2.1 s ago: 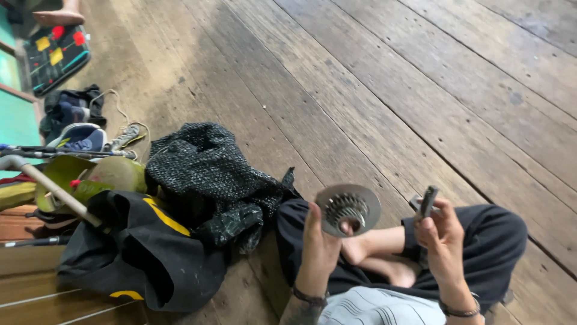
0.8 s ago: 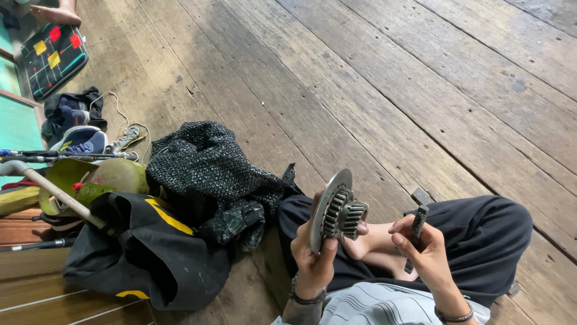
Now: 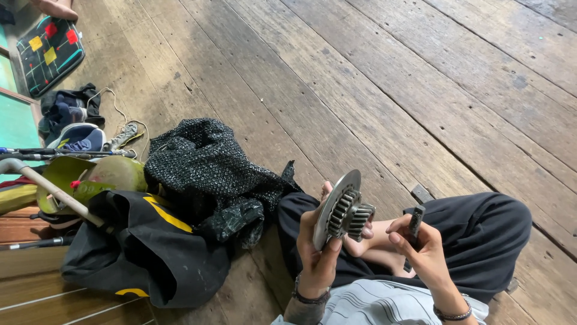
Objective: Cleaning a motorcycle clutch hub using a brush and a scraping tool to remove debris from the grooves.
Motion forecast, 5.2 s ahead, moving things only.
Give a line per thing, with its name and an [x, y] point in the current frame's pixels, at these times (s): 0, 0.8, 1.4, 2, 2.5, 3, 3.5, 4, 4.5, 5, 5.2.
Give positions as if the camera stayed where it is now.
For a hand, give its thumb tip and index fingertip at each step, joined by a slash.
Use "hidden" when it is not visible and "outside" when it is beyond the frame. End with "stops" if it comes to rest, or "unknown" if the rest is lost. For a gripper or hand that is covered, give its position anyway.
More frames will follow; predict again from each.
metal clutch hub with gears: [343, 211] [373, 231] [377, 240] [368, 228] [428, 242] [401, 248] [446, 313] outside [413, 324] [416, 308] outside
gray angled cleaning brush: [413, 235] [440, 286] [445, 286] [460, 259] [456, 267] outside outside outside outside [455, 318] [455, 316]
left hand: [338, 239]/[328, 199] [371, 257]/[370, 234] [376, 262]/[375, 246] [366, 253]/[354, 218] [424, 271]/[417, 228] [408, 237]/[414, 239] [422, 301]/[471, 279] outside/[436, 304] [381, 312]/[441, 283] [382, 287]/[418, 276] [377, 306]/[431, 290]
right hand: [391, 234]/[391, 235] [399, 256]/[403, 253] [395, 271]/[400, 255] [398, 250]/[415, 250] [423, 273]/[447, 244] outside/[519, 321] outside outside [452, 319]/[454, 309] [448, 316]/[452, 307] [449, 314]/[452, 306]

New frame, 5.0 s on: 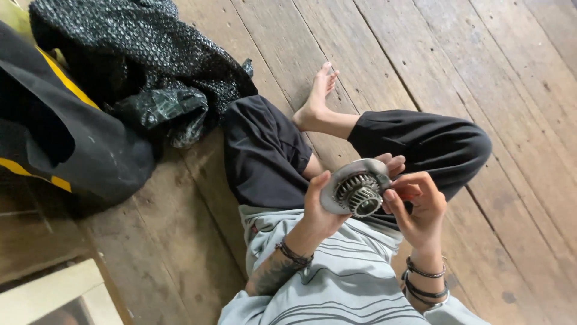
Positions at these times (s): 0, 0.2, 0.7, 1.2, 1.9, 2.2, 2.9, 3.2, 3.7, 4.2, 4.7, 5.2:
metal clutch hub with gears: [357, 189] [358, 188] [364, 175] [365, 181] [359, 186] [360, 184] [363, 191] [363, 196] [365, 197] [363, 202] [366, 201] [350, 208]
gray angled cleaning brush: [393, 191] [395, 188] [405, 188] [487, 216] [436, 223] [432, 222] [434, 203] [441, 201] [442, 204] [441, 203] [431, 203] [420, 209]
left hand: [329, 169]/[365, 161] [328, 168]/[384, 154] [344, 161]/[371, 157] [340, 161]/[398, 149] [331, 164]/[393, 157] [333, 161]/[394, 154] [339, 167]/[397, 163] [341, 173]/[397, 170] [341, 174]/[394, 174] [337, 184]/[382, 184] [345, 175]/[396, 175] [322, 181]/[360, 176]
right hand: [388, 189]/[393, 182] [389, 187]/[394, 179] [415, 197]/[413, 196] [499, 233]/[467, 193] [457, 226]/[439, 215] [452, 229]/[432, 217] [452, 208]/[425, 198] [451, 204]/[431, 197] [454, 204]/[432, 200] [456, 208]/[430, 199] [449, 208]/[425, 199] [435, 211]/[403, 201]

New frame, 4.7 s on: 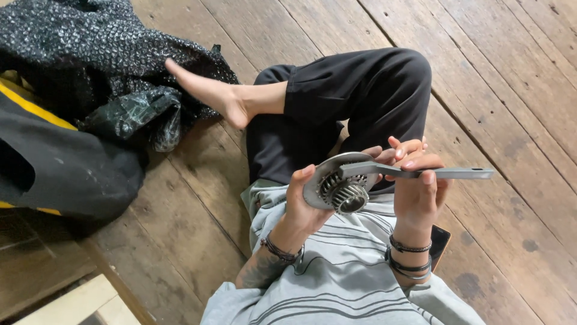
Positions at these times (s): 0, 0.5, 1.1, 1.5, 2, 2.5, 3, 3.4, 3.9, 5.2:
metal clutch hub with gears: [341, 184] [333, 190] [349, 184] [355, 186] [351, 192] [362, 200] [337, 177] [367, 154] [328, 198] [373, 178]
gray angled cleaning brush: [415, 173] [399, 183] [438, 178] [449, 179] [438, 186] [422, 189] [414, 175] [443, 174] [399, 181] [418, 153]
left hand: [315, 160]/[369, 150] [298, 168]/[339, 155] [319, 158]/[364, 146] [330, 168]/[377, 168] [321, 177]/[358, 178] [332, 177]/[360, 183] [303, 151]/[365, 146] [344, 121]/[391, 132] [293, 178]/[335, 174] [354, 159]/[369, 166]
right hand: [434, 176]/[407, 170] [413, 184]/[381, 177] [447, 180]/[412, 171] [458, 180]/[427, 176] [451, 186]/[422, 181] [436, 190]/[407, 185] [425, 176]/[399, 171] [456, 181]/[430, 168] [415, 172]/[398, 177] [431, 148]/[412, 153]

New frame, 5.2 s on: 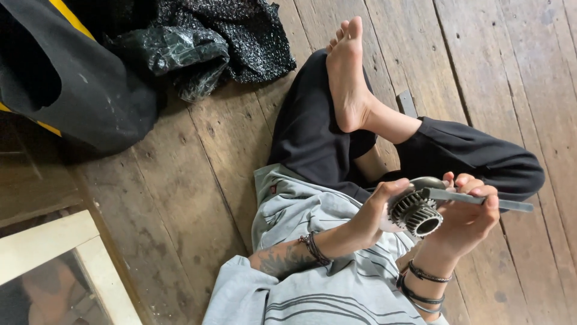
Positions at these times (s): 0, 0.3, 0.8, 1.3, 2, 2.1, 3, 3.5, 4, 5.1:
metal clutch hub with gears: [416, 208] [418, 215] [407, 236] [389, 232] [423, 222] [416, 218] [407, 203] [405, 202] [405, 206] [401, 200]
gray angled cleaning brush: [476, 200] [497, 228] [488, 263] [492, 269] [506, 263] [502, 259] [501, 235] [492, 242] [497, 244] [493, 238]
left hand: [404, 183]/[415, 194] [407, 188]/[432, 200] [390, 205]/[389, 226] [367, 198]/[381, 215] [398, 191]/[459, 202] [390, 184]/[451, 193] [381, 169]/[441, 175] [381, 166]/[442, 172] [379, 174]/[433, 184] [377, 169]/[435, 172]
right hand: [492, 201]/[470, 199] [514, 225]/[495, 222] [506, 268]/[477, 258] [506, 275]/[480, 257] [518, 265]/[489, 250] [514, 258]/[487, 244] [515, 240]/[480, 226] [503, 248]/[474, 231] [508, 248]/[480, 234] [494, 238]/[476, 227]

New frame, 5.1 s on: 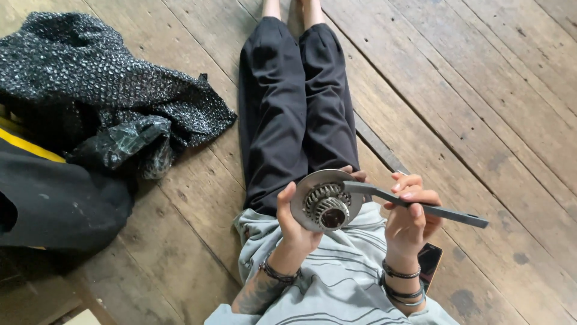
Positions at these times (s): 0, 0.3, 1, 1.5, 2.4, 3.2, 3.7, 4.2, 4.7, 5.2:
metal clutch hub with gears: [326, 200] [333, 208] [341, 218] [330, 211] [313, 121] [333, 179] [321, 180] [310, 151] [310, 164] [327, 171]
gray angled cleaning brush: [415, 206] [400, 203] [394, 204] [415, 200] [442, 184] [395, 179] [385, 170] [397, 158] [448, 194] [418, 177]
left hand: [294, 182]/[349, 166] [301, 197]/[336, 187] [309, 199]/[333, 204] [296, 188]/[325, 190] [239, 117]/[305, 58] [311, 275]/[337, 119] [269, 215]/[329, 126] [260, 130]/[319, 96] [259, 144]/[325, 128] [270, 161]/[337, 135]
right hand: [415, 206]/[400, 201] [406, 203]/[390, 201] [402, 204]/[385, 204] [415, 202]/[399, 199] [458, 223]/[447, 206] [346, 201]/[366, 182] [341, 192]/[363, 182] [403, 157]/[410, 153] [432, 208]/[426, 174] [412, 184]/[405, 159]

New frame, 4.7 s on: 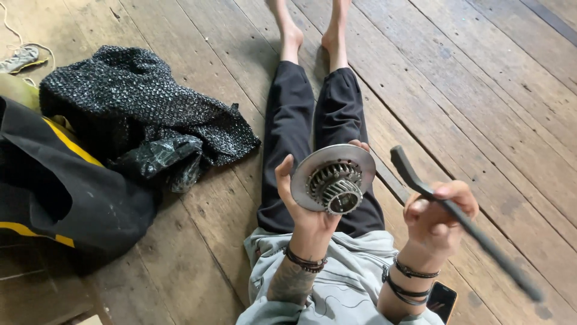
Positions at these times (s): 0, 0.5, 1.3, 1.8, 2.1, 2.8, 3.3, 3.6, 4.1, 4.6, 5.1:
metal clutch hub with gears: [333, 180] [350, 182] [368, 183] [405, 176] [384, 169] [339, 169] [337, 171] [337, 168] [345, 170] [346, 171] [349, 177]
gray angled cleaning brush: [456, 213] [429, 199] [409, 181] [460, 198] [413, 191] [429, 207] [415, 206] [399, 217] [377, 226] [377, 229] [386, 209]
left hand: [290, 159]/[347, 149] [302, 171]/[360, 152] [346, 159]/[336, 170] [371, 183]/[379, 159] [391, 211]/[367, 167] [362, 174]/[345, 157] [361, 175]/[346, 153] [363, 169]/[347, 144] [364, 177]/[347, 141] [354, 184]/[349, 141] [358, 185]/[350, 145]
right hand: [443, 226]/[437, 195] [423, 204]/[417, 182] [385, 186]/[389, 167] [424, 193]/[429, 190] [383, 185]/[381, 183] [442, 214]/[425, 203] [422, 218]/[399, 207] [404, 221]/[384, 218] [377, 231]/[356, 221] [376, 221]/[364, 216] [391, 212]/[381, 204]

